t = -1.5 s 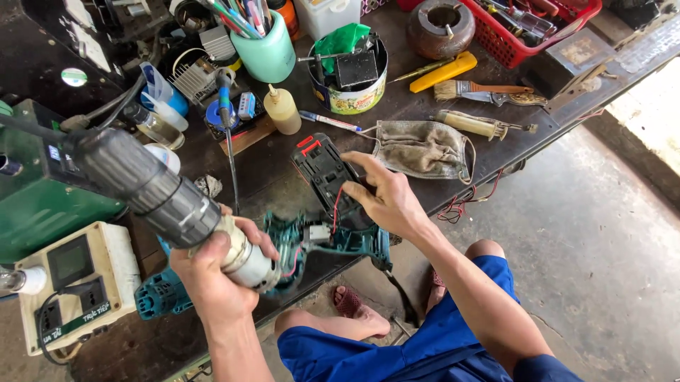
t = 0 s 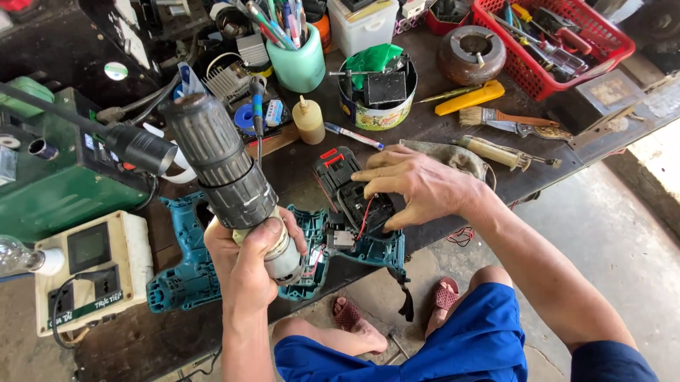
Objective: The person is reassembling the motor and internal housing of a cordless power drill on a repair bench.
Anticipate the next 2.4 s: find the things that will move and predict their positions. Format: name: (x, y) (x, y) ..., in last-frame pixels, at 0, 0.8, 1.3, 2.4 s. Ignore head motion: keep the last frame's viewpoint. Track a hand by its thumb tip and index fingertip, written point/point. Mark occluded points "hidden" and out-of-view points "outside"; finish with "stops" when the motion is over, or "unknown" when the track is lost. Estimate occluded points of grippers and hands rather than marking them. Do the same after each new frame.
drill motor and gearbox assembly with black chuck: (236, 191) (247, 183) (249, 186) (232, 212)
left hand: (278, 224)/(280, 213) (288, 218)/(292, 207) (288, 220)/(289, 210) (259, 243)/(263, 211)
right hand: (377, 232)/(368, 200) (380, 235)/(345, 195) (377, 236)/(344, 192) (333, 242)/(311, 170)

